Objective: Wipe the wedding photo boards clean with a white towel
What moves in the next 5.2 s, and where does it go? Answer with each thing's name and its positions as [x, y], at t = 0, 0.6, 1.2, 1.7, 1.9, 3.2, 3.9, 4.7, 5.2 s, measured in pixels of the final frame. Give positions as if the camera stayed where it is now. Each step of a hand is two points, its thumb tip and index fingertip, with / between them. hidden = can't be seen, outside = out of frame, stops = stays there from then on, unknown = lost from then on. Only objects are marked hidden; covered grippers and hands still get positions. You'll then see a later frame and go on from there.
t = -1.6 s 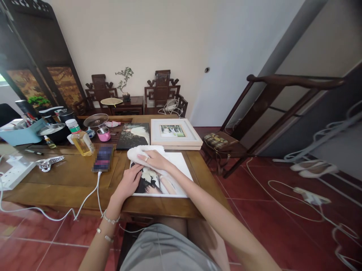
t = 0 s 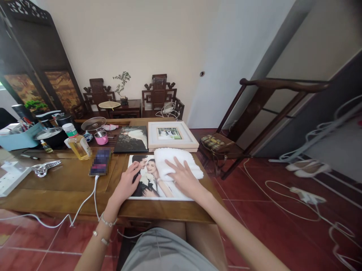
white towel: [176, 162] [183, 177] [182, 178] [176, 163] [174, 159] [177, 173] [179, 162] [180, 176] [179, 172]
right hand: [178, 179]/[166, 177] [188, 200]/[176, 200] [181, 200]/[173, 202] [176, 180]/[167, 180] [173, 174]/[165, 173] [173, 192]/[166, 192] [176, 177]/[170, 176] [181, 196]/[170, 197] [176, 190]/[168, 191]

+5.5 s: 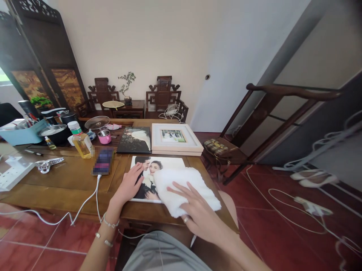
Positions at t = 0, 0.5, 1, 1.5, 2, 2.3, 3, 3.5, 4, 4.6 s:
white towel: [186, 190] [178, 162] [178, 173] [176, 173] [176, 172] [183, 197] [183, 175] [179, 166] [182, 196] [176, 163]
right hand: [189, 216]/[180, 219] [176, 179]/[167, 178] [178, 194]/[173, 197] [175, 194]/[170, 195] [179, 195]/[174, 199] [189, 226]/[182, 231] [183, 196]/[174, 197] [178, 185]/[170, 185] [184, 222]/[177, 227] [172, 178]/[165, 177]

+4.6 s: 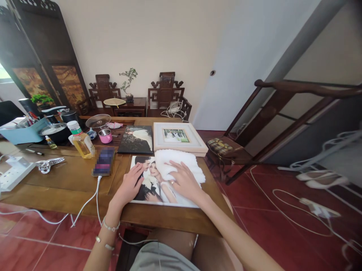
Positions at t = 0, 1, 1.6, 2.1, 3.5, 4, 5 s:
white towel: [179, 165] [179, 181] [177, 168] [177, 168] [185, 191] [168, 168] [163, 184]
left hand: [143, 178]/[146, 167] [143, 177]/[146, 167] [143, 177]/[147, 167] [143, 177]/[146, 167] [143, 177]/[146, 167] [142, 176]/[144, 166] [138, 171]/[140, 162]
right hand: [174, 181]/[167, 180] [174, 201]/[169, 203] [176, 187]/[167, 186] [175, 187]/[168, 187] [183, 214]/[175, 217] [161, 183]/[154, 179] [159, 210]/[151, 207]

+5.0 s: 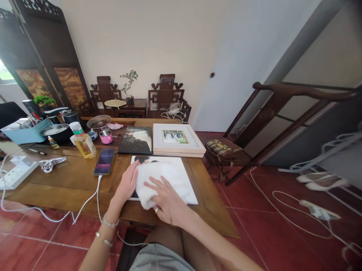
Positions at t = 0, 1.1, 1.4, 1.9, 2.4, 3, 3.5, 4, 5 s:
white towel: [161, 183] [149, 159] [181, 169] [188, 194] [189, 178] [186, 168] [187, 189] [186, 175] [188, 201]
left hand: [137, 170]/[140, 162] [142, 176]/[147, 171] [142, 176]/[145, 167] stops
right hand: [157, 208]/[149, 205] [147, 171]/[140, 167] [177, 182]/[169, 180] [190, 222]/[180, 222] [186, 195]/[180, 196] [181, 184]/[175, 183] [186, 212]/[181, 216] [181, 194]/[175, 197] [188, 226]/[179, 230]

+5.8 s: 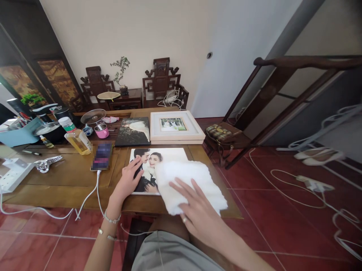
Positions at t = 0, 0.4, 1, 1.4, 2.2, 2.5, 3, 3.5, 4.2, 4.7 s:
white towel: [189, 187] [182, 160] [179, 189] [167, 155] [174, 154] [179, 183] [173, 150] [170, 183] [165, 184] [147, 150]
left hand: [143, 170]/[145, 160] [143, 171]/[146, 160] [143, 170]/[145, 160] [140, 169]/[145, 159] [140, 169]/[144, 160] [140, 169]/[145, 160] [140, 169]/[145, 160] [140, 169]/[145, 160] [137, 166]/[140, 156] [141, 171]/[145, 162]
right hand: [185, 209]/[180, 215] [177, 178]/[170, 178] [173, 214]/[171, 218] [155, 171]/[153, 169] [162, 165]/[161, 163] [170, 203]/[165, 204] [162, 159]/[161, 160] [160, 203]/[155, 201] [159, 210]/[152, 205] [138, 156]/[138, 159]

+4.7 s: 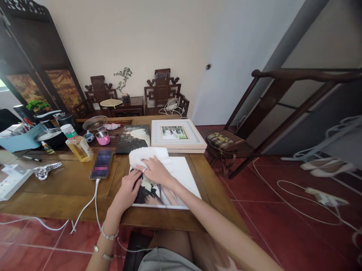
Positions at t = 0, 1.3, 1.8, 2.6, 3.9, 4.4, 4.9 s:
white towel: [148, 158] [179, 162] [182, 183] [179, 191] [160, 168] [165, 189] [248, 186]
white wedding portrait photo board: [163, 182] [163, 182] [163, 182] [163, 182] [163, 182] [163, 181] [196, 159]
left hand: [141, 180]/[146, 171] [141, 180]/[146, 169] [141, 180]/[146, 169] [141, 180]/[146, 169] [128, 170]/[131, 160] [95, 165]/[112, 150] [144, 180]/[138, 170]
right hand: [139, 164]/[139, 168] [167, 169]/[167, 173] [174, 200]/[174, 204] [173, 212]/[172, 215] [148, 183]/[147, 183] [159, 208]/[149, 196] [206, 178]/[213, 175]

